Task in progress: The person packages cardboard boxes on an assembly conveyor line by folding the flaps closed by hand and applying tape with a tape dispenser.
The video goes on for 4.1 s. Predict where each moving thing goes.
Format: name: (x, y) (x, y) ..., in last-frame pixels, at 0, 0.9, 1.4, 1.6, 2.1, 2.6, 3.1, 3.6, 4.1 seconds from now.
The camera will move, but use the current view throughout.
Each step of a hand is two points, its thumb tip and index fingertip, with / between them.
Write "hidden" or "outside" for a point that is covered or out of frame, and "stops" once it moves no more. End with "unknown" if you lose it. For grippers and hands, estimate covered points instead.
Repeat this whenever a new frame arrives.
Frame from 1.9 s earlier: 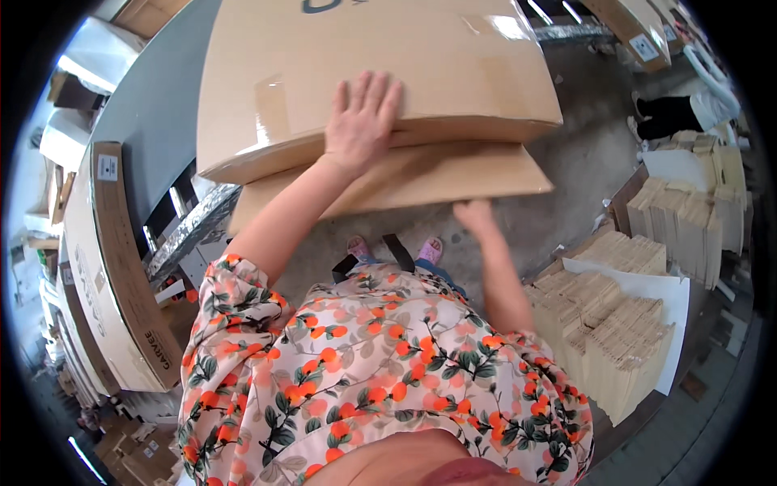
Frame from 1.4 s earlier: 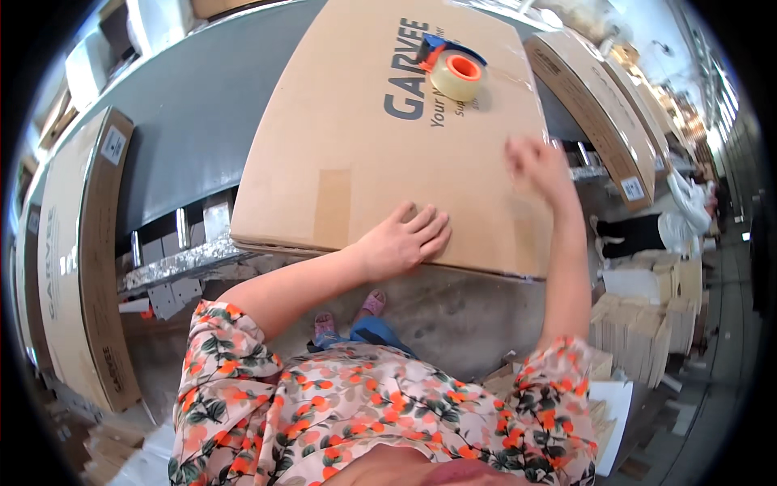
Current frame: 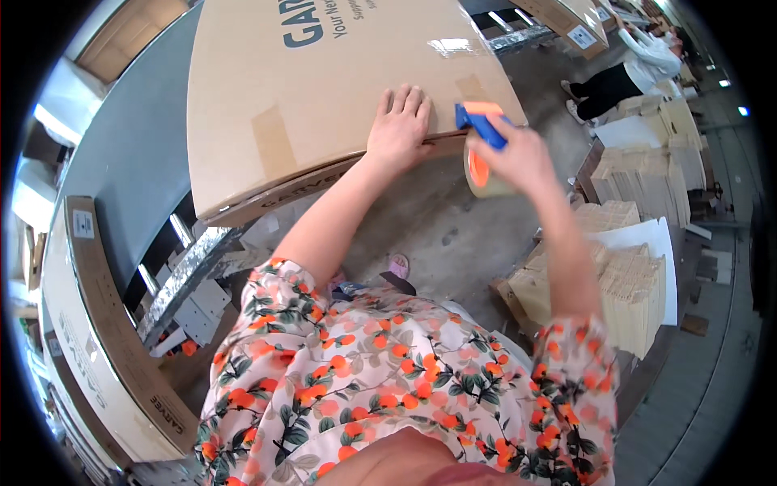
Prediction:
large flat GARVEE cardboard box: (340, 85) (230, 139) (174, 217) (172, 216) (285, 141) (258, 121) (239, 125) (245, 128) (282, 114)
blue and orange tape dispenser: (486, 148) (347, 306) (181, 296) (260, 340) (354, 326) (507, 203) (429, 278) (518, 181) (545, 157)
left hand: (430, 141)/(425, 94) (256, 222)/(230, 166) (247, 250)/(218, 196) (234, 252)/(216, 204) (184, 251)/(161, 211) (118, 245)/(131, 247) (112, 245)/(121, 263) (114, 253)/(122, 274) (198, 302)/(202, 327)
right hand: (471, 141)/(489, 119) (370, 285)/(374, 262) (197, 229)/(256, 195) (255, 335)/(285, 304) (369, 319)/(372, 292) (527, 187)/(511, 192) (451, 249)/(424, 243) (537, 166)/(517, 168) (567, 144)/(546, 138)

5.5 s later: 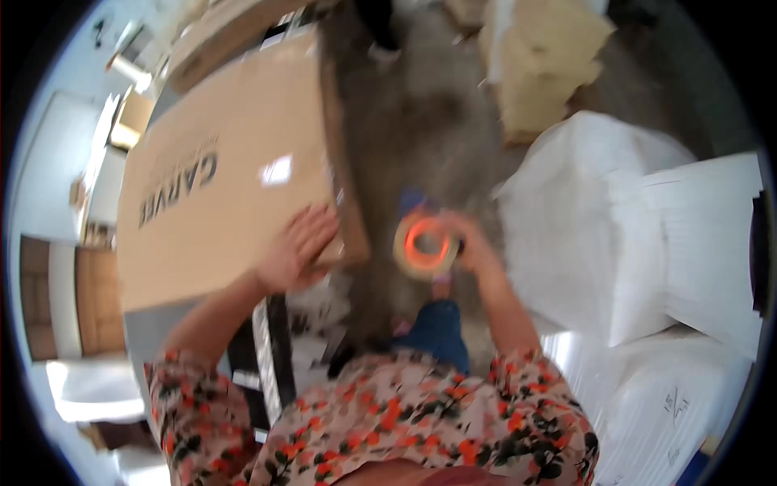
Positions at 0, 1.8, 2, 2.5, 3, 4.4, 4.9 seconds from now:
large flat GARVEE cardboard box: (231, 182) (198, 130) (198, 130) (198, 130) (198, 130) hidden hidden
blue and orange tape dispenser: (425, 239) (471, 81) (462, 64) (471, 27) outside outside outside
left hand: (327, 267)/(339, 221) (314, 44)/(293, 55) (309, 31)/(289, 45) outside outside outside outside
right hand: (436, 250)/(425, 228) (480, 69)/(472, 75) (474, 54)/(467, 60) (480, 25)/(474, 29) outside outside outside

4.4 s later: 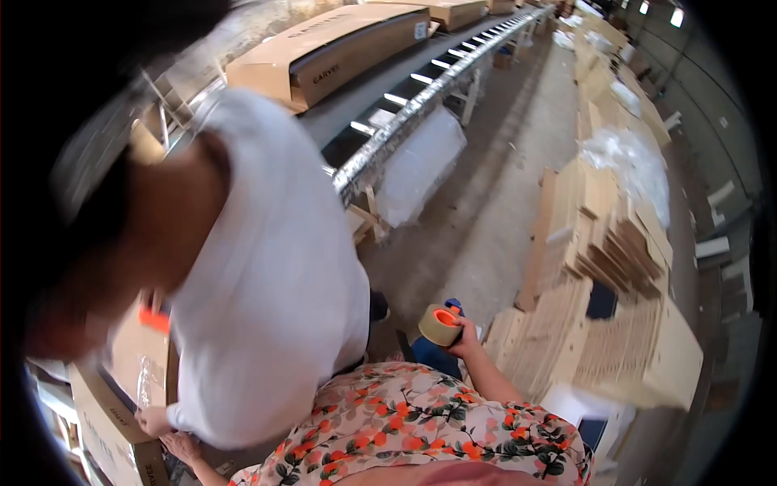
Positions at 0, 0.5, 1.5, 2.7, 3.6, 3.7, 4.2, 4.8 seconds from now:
blue and orange tape dispenser: (442, 323) (468, 195) (454, 87) (391, 64) (324, 52) (297, 43) (332, 94) (359, 35)
large flat GARVEE cardboard box: (328, 51) (328, 51) (332, 45) (315, 55) (303, 61) (312, 55) (310, 62) (282, 63)
left hand: (176, 424)/(155, 421) (370, 363)/(366, 366) (353, 57)/(342, 49) (363, 59)/(359, 57) (292, 103)/(279, 94) (298, 90)/(285, 84) (297, 87)/(286, 84) (331, 69)/(316, 53)
right hand: (454, 321)/(441, 312) (479, 190)/(464, 191) (463, 80)/(452, 85) (378, 62)/(380, 60) (313, 44)/(308, 48) (285, 35)/(284, 39) (310, 93)/(314, 91) (352, 27)/(351, 29)

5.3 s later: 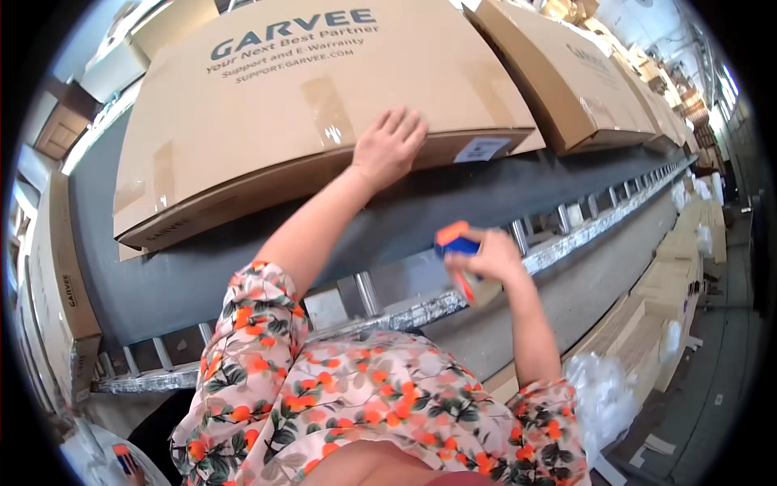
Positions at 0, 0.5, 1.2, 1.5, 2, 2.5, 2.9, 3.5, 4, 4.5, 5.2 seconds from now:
blue and orange tape dispenser: (467, 261) (465, 141) (459, 218) (442, 195) (401, 259) (331, 258) (208, 216) (332, 179) (574, 137) (561, 137) (557, 98)
large flat GARVEE cardboard box: (316, 109) (274, 128) (288, 124) (300, 125) (246, 190) (246, 190) (240, 144) (335, 101) (419, 80) (393, 73) (302, 88)
left hand: (420, 141)/(423, 124) (400, 135)/(403, 117) (423, 140)/(418, 126) (438, 154)/(450, 111) (322, 200)/(358, 218) (205, 243)/(210, 248) (114, 225)/(114, 226) (105, 212)/(91, 241) (496, 137)/(483, 102) (502, 143)/(503, 128) (461, 150)/(461, 138)
right hand: (454, 250)/(465, 225) (481, 128)/(475, 98) (446, 222)/(470, 186) (430, 166)/(430, 174) (445, 247)/(402, 177) (380, 242)/(317, 225) (248, 216)/(218, 180) (353, 221)/(322, 202) (572, 159)/(557, 127) (554, 160)/(548, 141) (548, 87)/(532, 60)

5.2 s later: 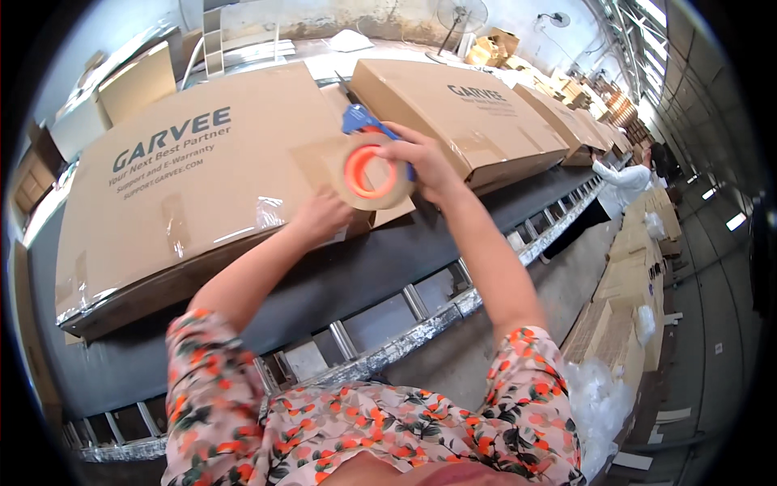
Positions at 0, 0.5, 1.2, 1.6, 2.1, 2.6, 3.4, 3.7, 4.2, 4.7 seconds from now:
blue and orange tape dispenser: (373, 164) (246, 171) (102, 244) (102, 244) (102, 244) (102, 244) (102, 244) (102, 244) (102, 244) (132, 220)
large flat GARVEE cardboard box: (206, 188) (219, 179) (224, 179) (212, 200) (214, 213) (207, 250) (160, 269) (127, 277) (123, 251) (126, 261)
left hand: (343, 223)/(343, 211) (164, 280)/(135, 248) (135, 269)/(129, 269) (141, 257)/(133, 257) (118, 248)/(113, 252) (66, 219)/(59, 219) (183, 311)/(154, 278) (183, 328)/(156, 290) (193, 313)/(174, 283) (187, 318)/(167, 285)
right hand: (382, 152)/(381, 129) (251, 146)/(262, 149) (282, 75)/(287, 61) (295, 73)/(298, 70) (346, 90)/(351, 88) (372, 120)/(394, 120) (268, 310)/(263, 308) (219, 269)/(220, 273) (104, 224)/(143, 245) (125, 217)/(144, 212)

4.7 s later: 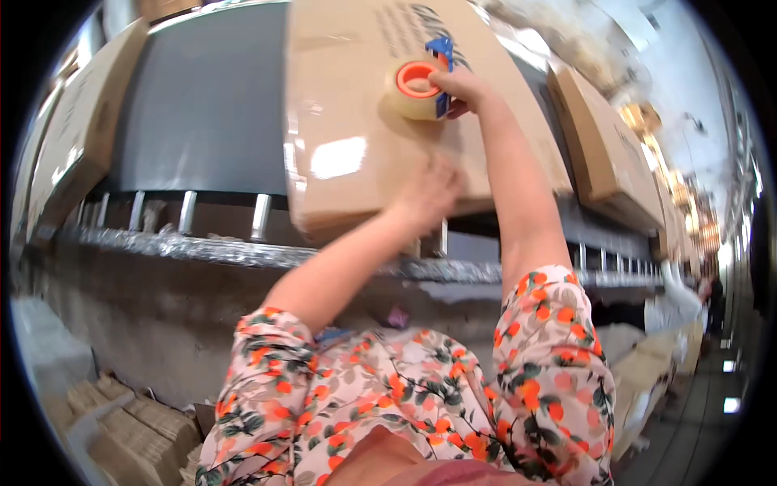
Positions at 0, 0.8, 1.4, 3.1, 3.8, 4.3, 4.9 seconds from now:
blue and orange tape dispenser: (422, 85) (552, 172) (516, 229) (553, 263) (518, 308) (585, 228) (563, 274)
large flat GARVEE cardboard box: (407, 115) (425, 134) (412, 128) (498, 106) (565, 128) (526, 108) (459, 118)
left hand: (450, 207)/(457, 170) (494, 193)/(499, 163) (500, 185)/(521, 154) (558, 206)/(569, 174) (546, 229)/(574, 201) (523, 226)/(549, 187) (559, 223)/(564, 199)
right hand: (427, 79)/(436, 89) (551, 147)/(555, 135) (508, 208)/(505, 202) (570, 270)/(556, 253) (537, 308)/(512, 265) (607, 214)/(590, 210) (593, 272)/(570, 261)

